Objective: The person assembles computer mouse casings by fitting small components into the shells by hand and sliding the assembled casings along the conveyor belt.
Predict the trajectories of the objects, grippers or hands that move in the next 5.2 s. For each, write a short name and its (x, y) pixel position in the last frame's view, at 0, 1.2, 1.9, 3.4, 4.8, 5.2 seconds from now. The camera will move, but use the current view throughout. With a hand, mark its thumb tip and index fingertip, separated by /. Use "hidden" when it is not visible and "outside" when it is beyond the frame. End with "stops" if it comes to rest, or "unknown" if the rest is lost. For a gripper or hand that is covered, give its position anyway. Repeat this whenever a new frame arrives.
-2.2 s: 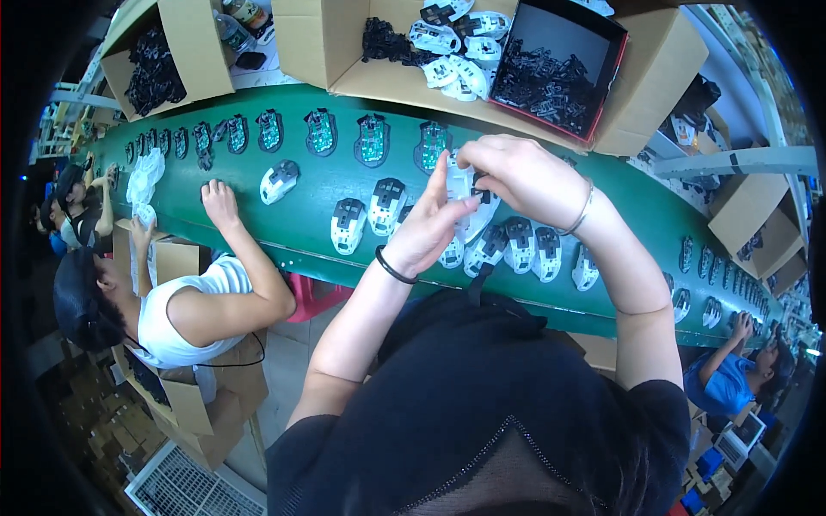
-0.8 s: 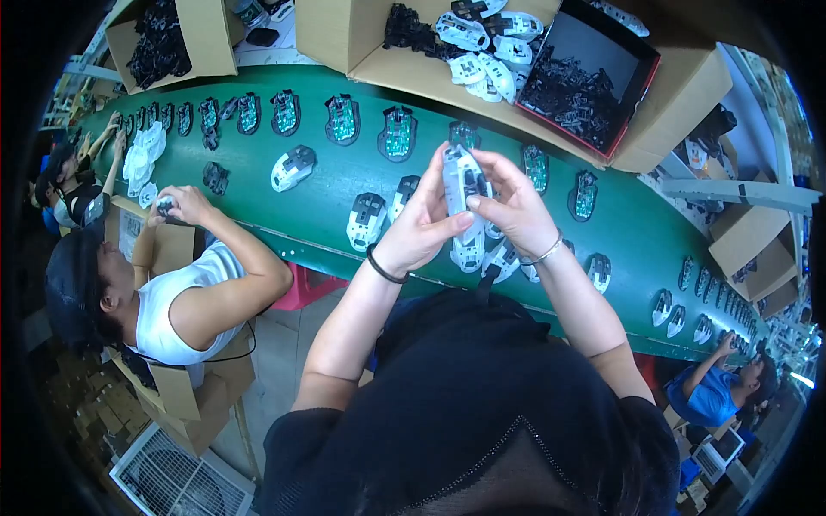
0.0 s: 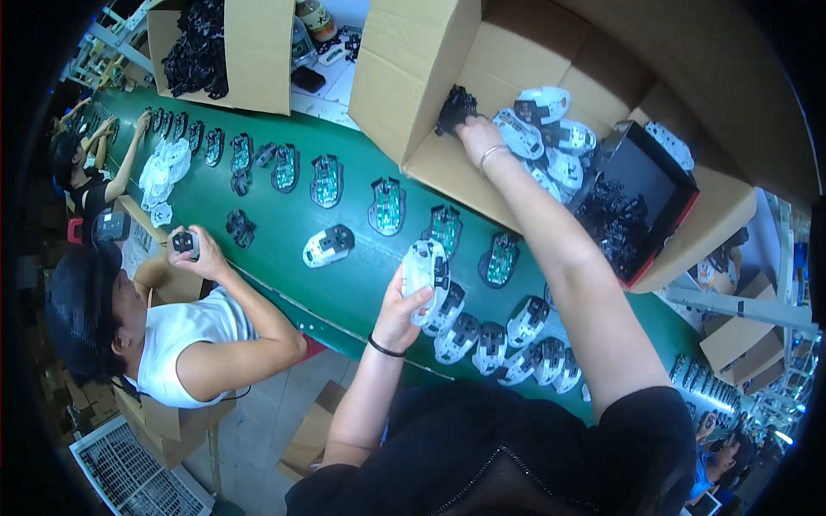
white mouse shell: (425, 277) (420, 274) (497, 365) (517, 421) (505, 411) (494, 406)
small black plastic insert: hidden (453, 123) (544, 337) hidden (498, 382) (489, 370)
left hand: (428, 288)/(417, 249) (415, 266)/(413, 237) (481, 345)/(497, 292) (509, 406)/(526, 353) (482, 386)/(499, 333) (474, 378)/(491, 327)
right hand: (465, 136)/(463, 137) (461, 125)/(461, 122) (561, 331)/(560, 328) (517, 421)/(489, 421) (508, 387)/(517, 388) (514, 384)/(533, 372)

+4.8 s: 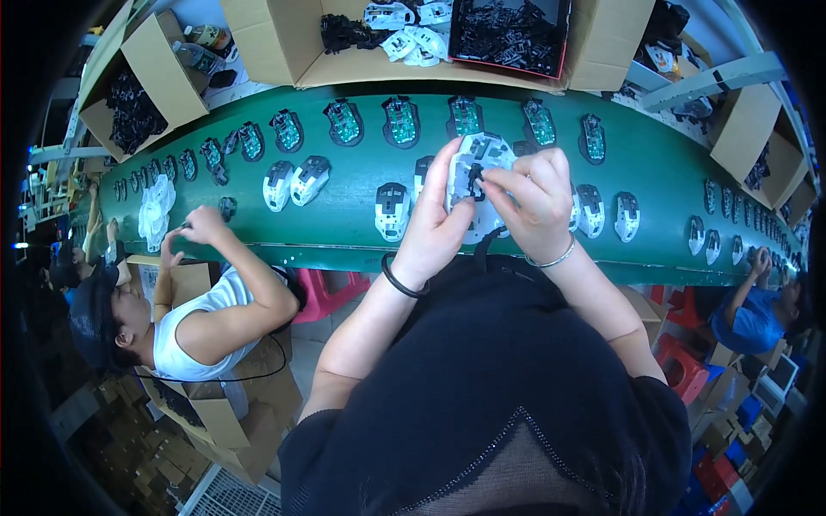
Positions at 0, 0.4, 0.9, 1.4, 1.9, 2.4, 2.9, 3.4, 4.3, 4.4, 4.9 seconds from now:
white mouse shell: (478, 184) (464, 184) (481, 164) (646, 199) (688, 238) stops
white mouse shell: (423, 174) (423, 174) (423, 174) (423, 174) (423, 174) (445, 188) (433, 174) (452, 155) (468, 162) (462, 165) (400, 163)
black side button piece: hidden hidden hidden hidden hidden hidden hidden (492, 76) (485, 149) (476, 152) (395, 149)
left hand: (469, 203)/(456, 141) (459, 201)/(446, 141) (465, 189)/(454, 132) (508, 193)/(505, 174) (486, 198)/(489, 192) (445, 153)/(455, 144) (415, 142)/(423, 136) (427, 126)/(439, 117) (489, 175)/(455, 114) (481, 178)/(444, 115) (392, 173)/(370, 130)
right hand: (492, 189)/(494, 177) (497, 184)/(500, 152) (480, 184)/(491, 148) (642, 213)/(648, 205) (619, 211)/(643, 200) (506, 82)/(502, 79) (488, 19)/(485, 13) (501, 60)/(490, 55) (482, 167)/(473, 119) (473, 171)/(466, 127) (392, 166)/(379, 131)

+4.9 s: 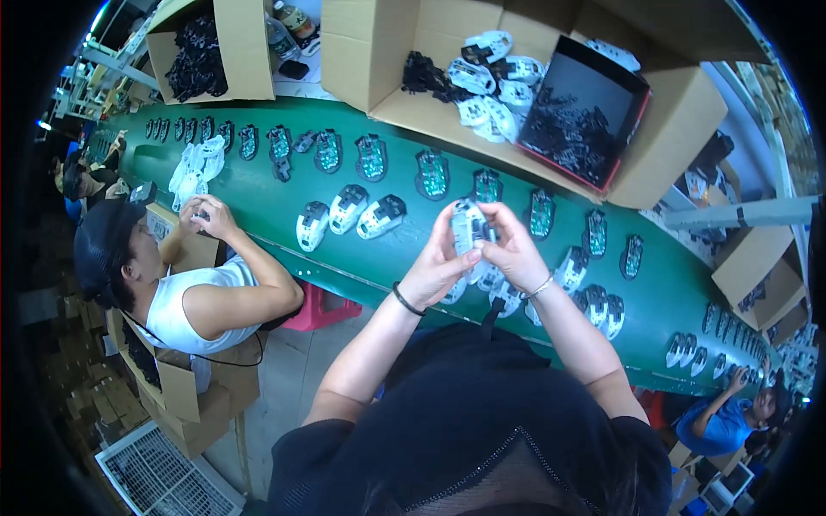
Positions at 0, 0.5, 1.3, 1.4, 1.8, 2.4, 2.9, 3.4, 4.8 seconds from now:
white mouse shell: (469, 232) (389, 202) (472, 233) (476, 243) (471, 259) (471, 257) (470, 251) (471, 243) (660, 344)
black side button piece: (483, 231) (402, 195) hidden hidden hidden hidden hidden hidden hidden
small black plastic insert: hidden hidden (511, 226) (511, 240) (505, 254) (470, 263) (467, 254) (465, 242) hidden
left hand: (479, 256)/(463, 202) (389, 203)/(379, 184) (458, 226)/(473, 197) (465, 241)/(478, 205) (462, 270)/(468, 219) (460, 279)/(469, 219) (457, 264)/(466, 215) (454, 263)/(456, 214) (487, 302)/(500, 271)
right hand: (475, 245)/(472, 207) (437, 93)/(436, 93) (516, 218)/(507, 204) (519, 236)/(514, 221) (507, 266)/(505, 246) (477, 269)/(477, 256) (478, 254)/(478, 247) (469, 258)/(494, 222) (585, 278)/(603, 257)

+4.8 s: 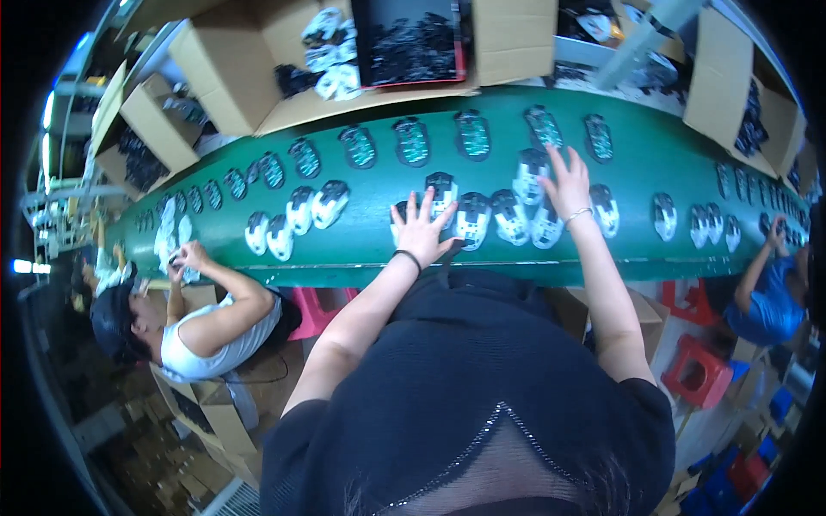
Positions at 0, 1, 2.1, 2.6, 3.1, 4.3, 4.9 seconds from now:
white mouse shell: (603, 210) (603, 210) (603, 210) (603, 210) (603, 210) (618, 221) (498, 204)
bunch of white mouse shells: (426, 209) (376, 197) (330, 171) (338, 0) (336, 47) stops
white mouse shell: (530, 177) (400, 157) hidden hidden hidden hidden hidden
pair of white mouse shells: (492, 218) (492, 218) (470, 246) (457, 240) (436, 219) (336, 45) (295, 76)
left hand: (457, 239)/(455, 203) (393, 227)/(394, 201) (301, 162)/(304, 141) (329, 21)/outside (408, 192)/(419, 152) (331, 56)/(328, 48) (463, 220)/(458, 197)
right hand: (550, 178)/(558, 149) (404, 167)/(396, 133) (471, 267)/(463, 216) (457, 258)/(463, 221) (428, 241)/(439, 201) (604, 226)/(623, 215) (480, 252)/(490, 199)

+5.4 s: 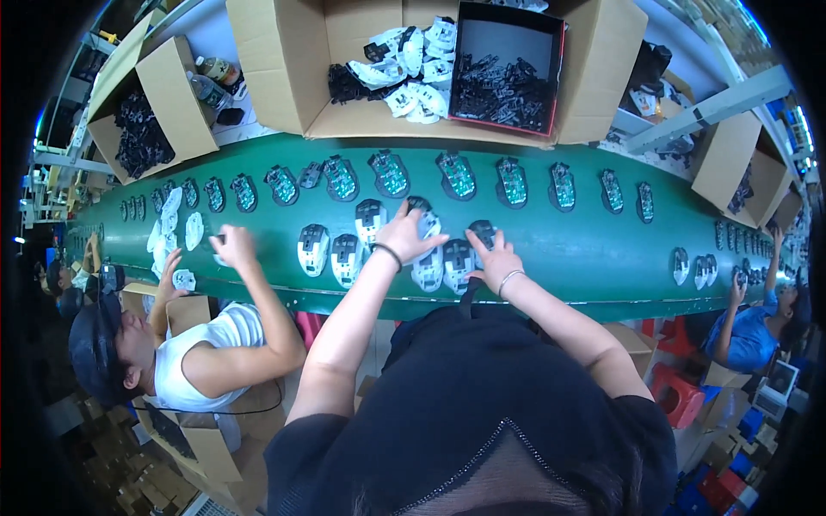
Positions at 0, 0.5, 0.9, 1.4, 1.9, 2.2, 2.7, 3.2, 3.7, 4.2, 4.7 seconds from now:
white mouse shell: (422, 222) (418, 219) (419, 226) (443, 227) (455, 239) (450, 238) (449, 239) (427, 240) (339, 238) (326, 211) (372, 224)
black side button piece: hidden hidden hidden (470, 200) (459, 235) (456, 230) (459, 233) (437, 237) (345, 227) hidden hidden
small black plastic insert: hidden hidden hidden hidden hidden hidden hidden hidden hidden (324, 95) (384, 222)
left hand: (445, 239)/(418, 208) (377, 193)/(419, 182) (381, 199)/(415, 194) (416, 204)/(439, 200) (435, 219)/(446, 208) (432, 219)/(440, 203) (453, 261)/(437, 196) (428, 265)/(416, 204) (334, 238)/(323, 214) (320, 215)/(322, 194) (371, 243)/(377, 190)
right hand: (472, 273)/(477, 228) (494, 83)/(496, 78) (500, 73)/(499, 71) (486, 198)/(478, 190) (469, 256)/(462, 240) (465, 250)/(456, 234) (457, 249)/(451, 202) (434, 254)/(426, 214) (342, 124)/(339, 119) (330, 92)/(326, 88) (403, 210)/(390, 203)

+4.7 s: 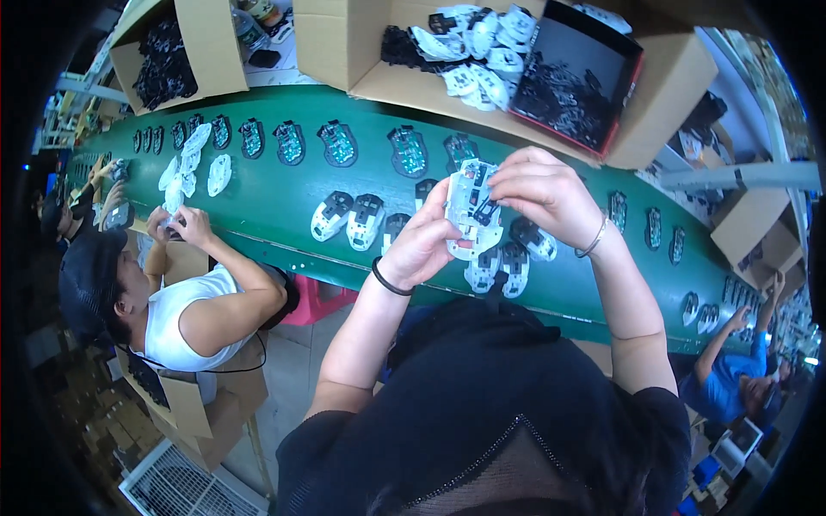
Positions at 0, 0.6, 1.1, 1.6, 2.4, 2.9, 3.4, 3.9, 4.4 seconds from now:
white mouse shell: (472, 209) (490, 272) (487, 257) (486, 240) (660, 296) (653, 298) stops
white mouse shell: (533, 237) (533, 237) (533, 237) (533, 237) (533, 237) (535, 234) (442, 201) (458, 186) (454, 210)
small black plastic insert: (485, 210) (489, 246) (478, 238) (474, 226) hidden hidden hidden hidden hidden
black side button piece: hidden hidden hidden hidden hidden hidden hidden (513, 131) (474, 211)
left hand: (463, 228)/(471, 174) (485, 269)/(486, 211) (470, 249)/(468, 199) (466, 247)/(463, 197) (464, 240)/(467, 231) (481, 234)/(485, 226) (422, 182)/(437, 179) (440, 170)/(457, 164) (459, 219)/(445, 176)
right hand: (507, 203)/(498, 192) (510, 247)/(499, 236) (488, 242)/(493, 226) (483, 240)/(492, 203) (646, 296)/(658, 288) (528, 246)/(539, 218) (523, 77)/(525, 75) (529, 121)/(519, 106) (466, 201)/(478, 194)

